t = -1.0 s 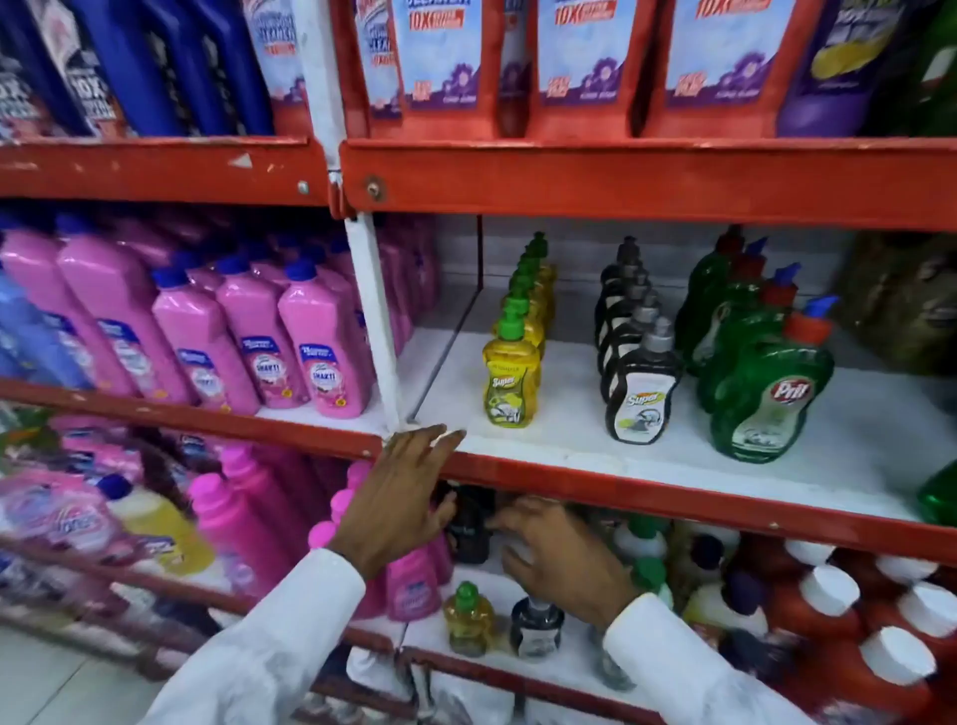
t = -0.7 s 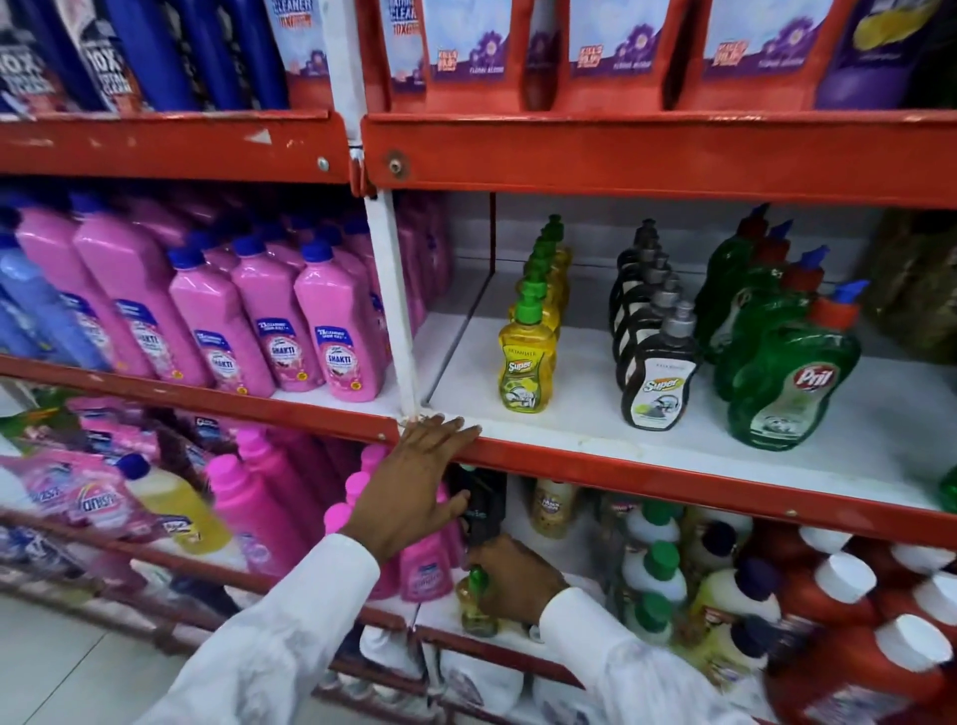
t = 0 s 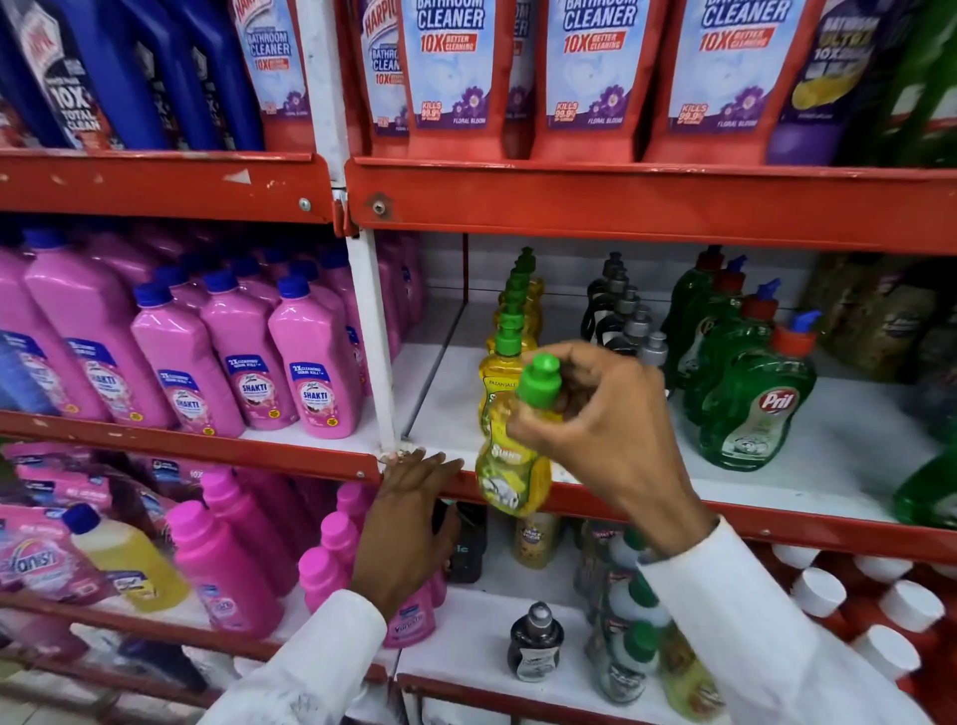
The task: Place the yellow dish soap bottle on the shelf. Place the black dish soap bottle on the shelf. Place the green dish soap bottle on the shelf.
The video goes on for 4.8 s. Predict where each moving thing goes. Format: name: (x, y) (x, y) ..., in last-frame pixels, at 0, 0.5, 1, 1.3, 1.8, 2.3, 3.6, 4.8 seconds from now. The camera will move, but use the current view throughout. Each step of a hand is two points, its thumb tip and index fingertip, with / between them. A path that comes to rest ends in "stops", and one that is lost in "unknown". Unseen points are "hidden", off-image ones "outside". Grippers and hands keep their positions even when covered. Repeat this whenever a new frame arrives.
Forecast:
yellow dish soap bottle with green cap: (516, 448) (500, 421) stops
black dish soap bottle with grey cap: (535, 646) (535, 646) (535, 646) (535, 644) (593, 533) (651, 432) (643, 426) (643, 426)
green Pril dish soap bottle: (930, 490) (930, 490) (930, 490) (930, 490) (930, 490) (930, 490) outside (803, 437)
left hand: (449, 515)/(459, 466) (454, 526)/(458, 461) (495, 543)/(492, 470) (490, 543)/(495, 471) (489, 534)/(494, 471) (499, 546)/(496, 475) (650, 536)/(643, 498) (755, 501)/(732, 451)
right hand: (518, 420)/(523, 373) (485, 395)/(495, 359) (558, 543)/(556, 514) (530, 637)/(529, 606) (600, 511)/(608, 466) (642, 390)/(664, 357) (927, 459)/outside (794, 488)/(810, 445)

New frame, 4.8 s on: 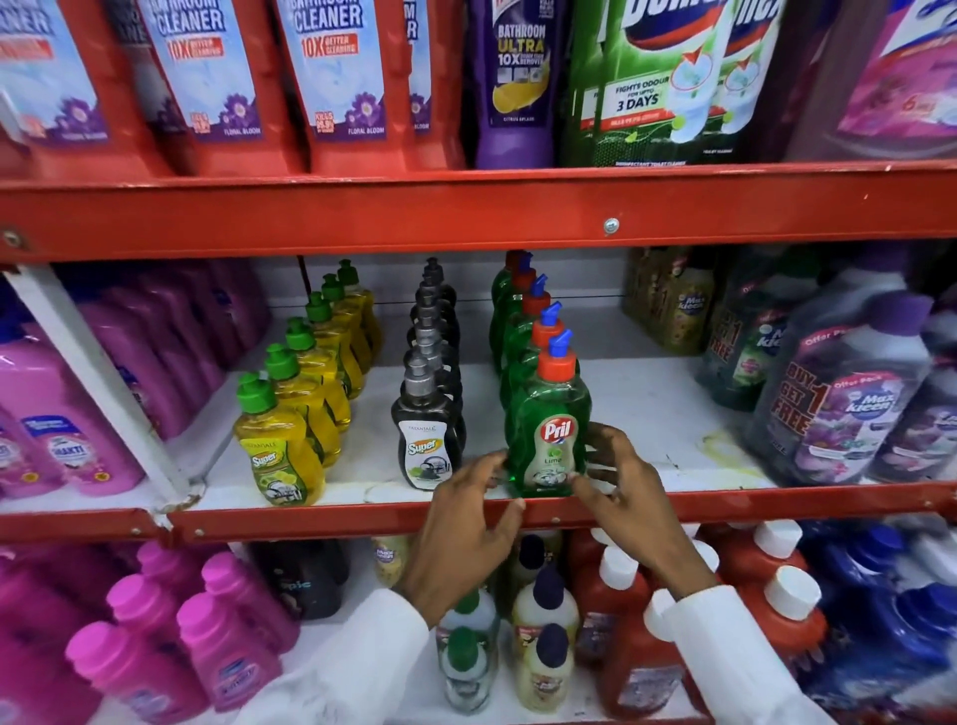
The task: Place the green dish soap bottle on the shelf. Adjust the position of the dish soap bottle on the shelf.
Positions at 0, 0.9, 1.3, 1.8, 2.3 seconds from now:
left hand: (525, 494)/(510, 447) (413, 473)/(405, 456) (421, 470)/(406, 444) (420, 476)/(406, 448) (253, 492)/(231, 444)
right hand: (566, 474)/(582, 430) (498, 494)/(499, 472) (447, 470)/(448, 442) (446, 475)/(453, 447) (297, 490)/(300, 453)

